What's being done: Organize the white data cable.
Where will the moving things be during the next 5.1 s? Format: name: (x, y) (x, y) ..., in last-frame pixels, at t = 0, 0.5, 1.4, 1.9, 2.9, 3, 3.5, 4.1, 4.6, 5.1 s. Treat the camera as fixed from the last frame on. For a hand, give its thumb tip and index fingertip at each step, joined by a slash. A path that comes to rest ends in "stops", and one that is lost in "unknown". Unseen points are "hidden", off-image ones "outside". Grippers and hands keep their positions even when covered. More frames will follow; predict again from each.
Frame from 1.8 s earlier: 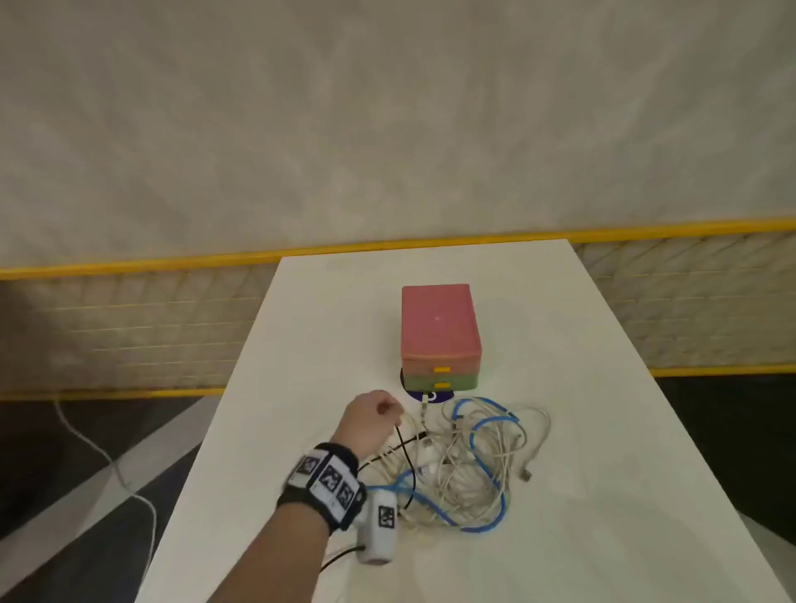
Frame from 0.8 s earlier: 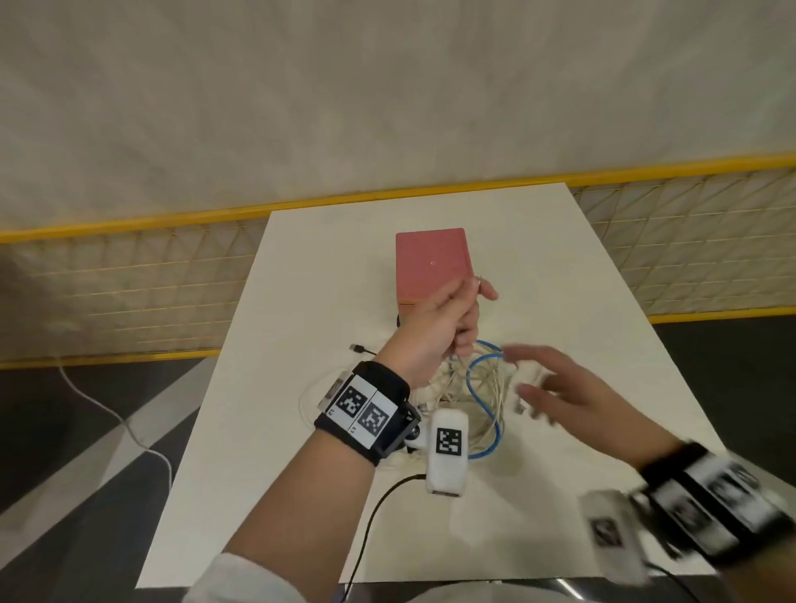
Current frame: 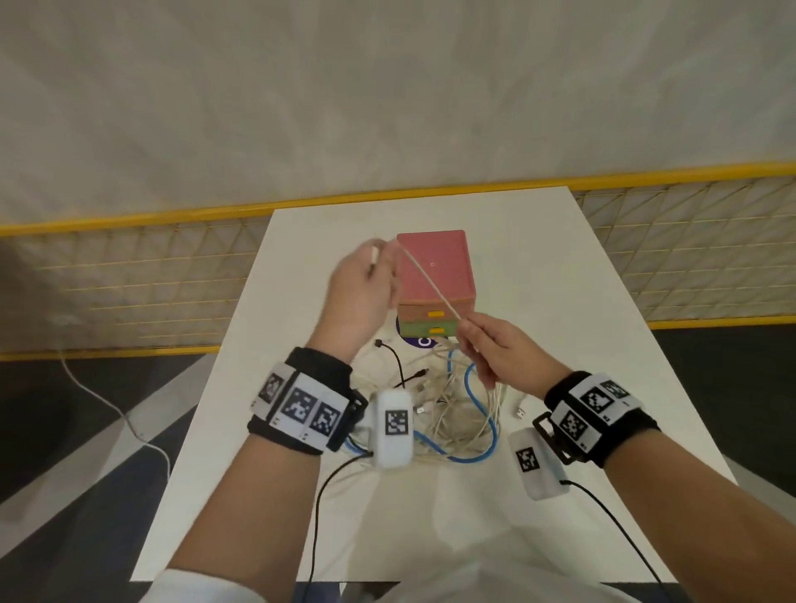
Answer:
long white data cable: (429, 281) (439, 334) (402, 284) (419, 302) (420, 346) (399, 346) (429, 333) (246, 291) (269, 363) (253, 371)
thick white data cable: hidden hidden hidden hidden hidden hidden hidden (459, 391) (414, 393) (411, 339)
left hand: (399, 242)/(403, 273) (453, 314)/(442, 337) (385, 264)/(389, 258) (412, 278)/(400, 290) (404, 309)/(400, 273) (368, 282)/(364, 252) (419, 324)/(413, 339) (344, 284)/(317, 244) (375, 332)/(384, 340) (405, 322)/(418, 327)
right hand: (463, 320)/(467, 347) (446, 325)/(437, 341) (438, 349)/(443, 368) (447, 361)/(447, 381) (452, 358)/(450, 379) (452, 358)/(450, 371) (444, 368)/(438, 376) (455, 392)/(446, 394) (409, 390)/(410, 389) (417, 325)/(411, 337)

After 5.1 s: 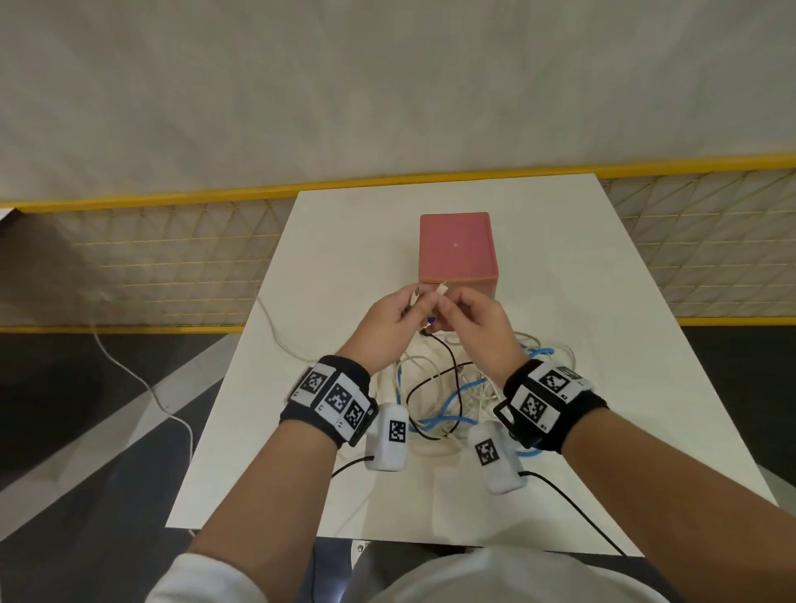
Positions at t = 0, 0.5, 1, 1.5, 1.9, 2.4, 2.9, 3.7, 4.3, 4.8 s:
long white data cable: (279, 342) (264, 309) (269, 317) (272, 324) (273, 323) (265, 299) (273, 316) (276, 329) (276, 331) (369, 359)
thick white data cable: (435, 311) (402, 283) (425, 268) (367, 247) (356, 219) (413, 229) (437, 301) (353, 238) (339, 279) (346, 299)
left hand: (431, 293)/(443, 299) (400, 184)/(404, 212) (409, 242)/(377, 247) (445, 262)/(431, 270) (430, 261)/(438, 243) (388, 191)/(395, 162) (409, 214)/(404, 215) (457, 286)/(449, 271) (449, 292)/(435, 294) (339, 241)/(318, 204)
right hand: (442, 297)/(435, 309) (418, 308)/(411, 332) (447, 284)/(450, 310) (454, 286)/(448, 307) (458, 297)/(453, 317) (471, 290)/(472, 309) (471, 281)/(456, 279) (457, 294)/(440, 294) (460, 301)/(449, 305) (465, 333)/(452, 320)

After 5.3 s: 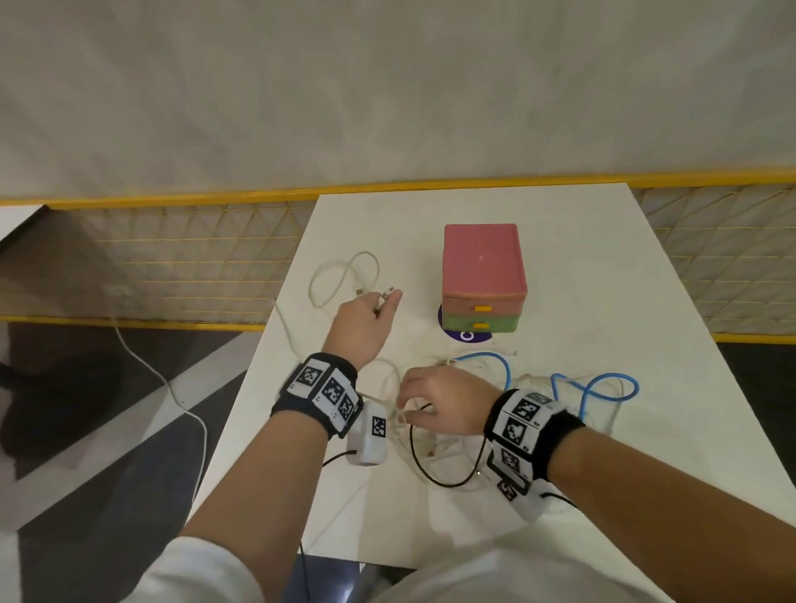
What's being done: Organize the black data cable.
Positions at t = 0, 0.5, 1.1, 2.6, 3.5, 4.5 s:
long white data cable: (292, 346) (291, 350) (298, 353) (291, 322) (284, 338) (260, 313)
thick white data cable: (346, 274) (350, 278) (359, 276) (406, 309) (330, 282) (305, 272)
black data cable: (442, 472) (450, 466) (452, 474) (449, 331) (447, 281) (413, 263)
left hand: (398, 290)/(382, 320) (384, 317)/(379, 330) (430, 357)/(426, 363) (385, 223)/(397, 235) (447, 293)/(457, 239) (415, 264)/(413, 244)
right hand: (406, 412)/(405, 411) (455, 380)/(449, 376) (454, 402)/(445, 400) (483, 363)/(462, 345) (475, 316)/(471, 333) (454, 325)/(452, 329)

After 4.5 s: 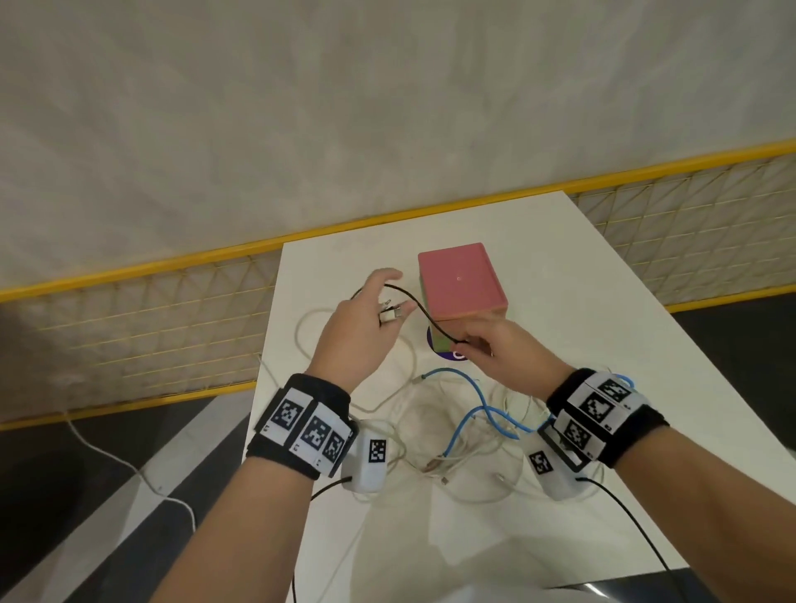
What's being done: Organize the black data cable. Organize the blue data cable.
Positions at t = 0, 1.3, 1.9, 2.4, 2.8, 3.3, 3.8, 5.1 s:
long white data cable: (271, 375) (293, 390) (375, 415) (302, 398) (295, 385) (303, 401) (304, 413) (293, 393)
thick white data cable: (308, 326) (319, 330) (395, 340) (328, 334) (321, 343) (334, 342) (329, 340) (326, 342)
black data cable: (413, 298) (342, 329) (374, 303) (370, 340) (371, 343) (371, 347) (372, 350) hidden
blue data cable: (485, 410) (473, 379) (440, 326) (459, 355) (466, 312) (480, 322) (478, 390) (435, 313)
left hand: (413, 299)/(406, 280) (404, 280)/(394, 299) (325, 217)/(340, 243) (475, 299)/(469, 313) (410, 286)/(406, 281) (454, 282)/(443, 303) (483, 311)/(468, 317) (431, 311)/(415, 312)
right hand: (455, 348)/(454, 352) (449, 316)/(448, 325) (470, 346)/(476, 366) (483, 317)/(491, 333) (499, 332)/(493, 350) (498, 328)/(488, 344) (489, 320)/(492, 338) (494, 351)/(492, 357)

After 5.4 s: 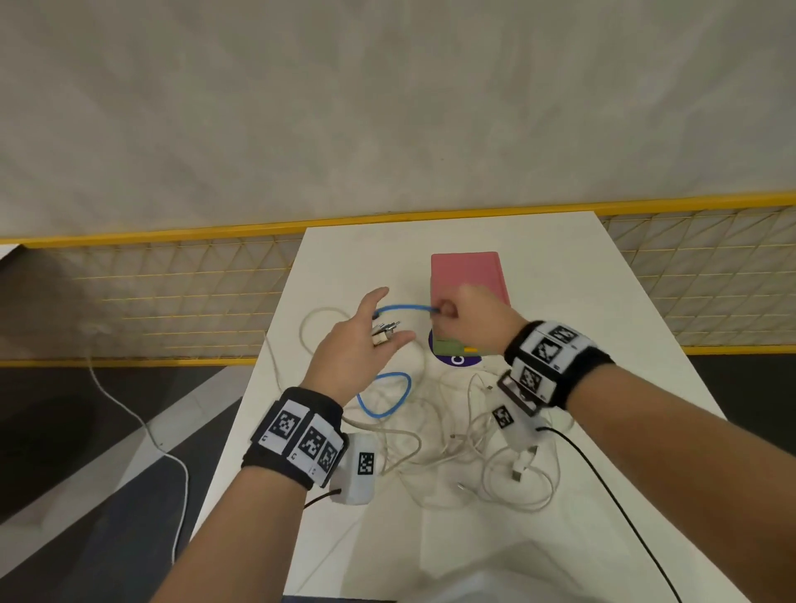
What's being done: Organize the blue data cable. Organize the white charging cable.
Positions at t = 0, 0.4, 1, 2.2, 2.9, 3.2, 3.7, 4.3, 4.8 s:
long white data cable: (276, 370) (276, 385) (282, 388) (287, 366) (281, 350) (289, 384) stops
thick white data cable: (313, 323) (314, 324) (319, 329) (322, 327) (372, 373) (328, 325) stops
black data cable: hidden (368, 321) (338, 349) (387, 346) (363, 347) (353, 347) (366, 338) (360, 348) (364, 337)
blue data cable: (392, 375) (397, 364) (407, 366) (408, 364) (405, 373) (397, 320) (383, 346) (418, 372) (384, 323)
white charging cable: hidden (438, 432) (443, 422) (460, 328) (471, 337) (480, 344) (485, 349) (473, 309) (481, 353)
left hand: (413, 329)/(390, 287) (385, 330)/(387, 328) (401, 330)/(390, 364) (380, 239)/(387, 266) (412, 270)/(410, 263) (477, 310)/(467, 327) (495, 323)/(485, 328) (463, 286)/(463, 298) (480, 316)/(460, 320)
right hand: (437, 314)/(433, 315) (436, 405)/(435, 398) (451, 392)/(446, 388) (522, 378)/(506, 346) (509, 350)/(506, 369) (488, 325)/(485, 342) (493, 329)/(488, 334) (469, 327)/(465, 331) (479, 327)/(474, 342)

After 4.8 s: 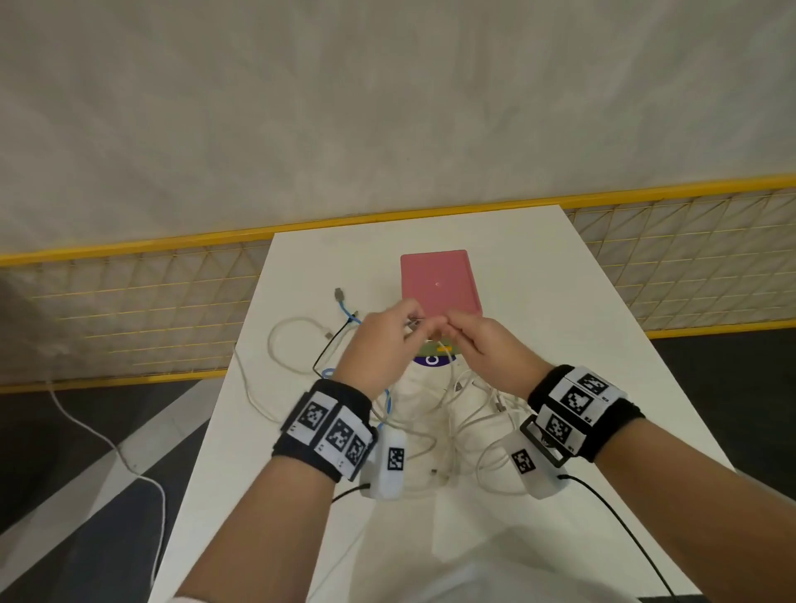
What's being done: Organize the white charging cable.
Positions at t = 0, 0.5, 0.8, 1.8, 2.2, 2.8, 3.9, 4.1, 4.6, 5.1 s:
long white data cable: (251, 398) (250, 396) (250, 392) (240, 400) (240, 398) (247, 397) (247, 398) (242, 383) (248, 388) (248, 380)
thick white data cable: (289, 333) (288, 332) (288, 333) (276, 336) (274, 334) (281, 332) (283, 334) (272, 339) (280, 337) (278, 333)
black data cable: (328, 346) (328, 345) hidden hidden (340, 449) (304, 367) (315, 357) hidden hidden hidden
blue data cable: (348, 329) (343, 345) (379, 378) (367, 378) (364, 377) (376, 379) (380, 376) stops
white charging cable: (448, 354) (442, 319) (440, 311) (342, 273) (333, 285) (341, 284) (350, 274) (353, 358) (360, 357) (361, 357)
thin white charging cable: hidden hidden hidden hidden (472, 368) (475, 327) (441, 291) (431, 308) (417, 299) (421, 293)
left hand: (444, 317)/(426, 322) (436, 305)/(427, 272) (408, 286)/(398, 295) (384, 319)/(371, 315) (361, 329)/(347, 343) (371, 305)/(356, 329) (407, 275)/(411, 298) (341, 263)/(345, 256) (364, 259)/(365, 286) (362, 261)/(358, 279)
right hand: (445, 328)/(441, 343) (463, 332)/(459, 349) (482, 337)/(479, 350) (411, 307)/(389, 286) (489, 347)/(474, 344) (476, 322)/(477, 324) (468, 310)/(466, 331) (468, 329)/(469, 355) (469, 325)/(463, 346) (472, 310)/(464, 330)

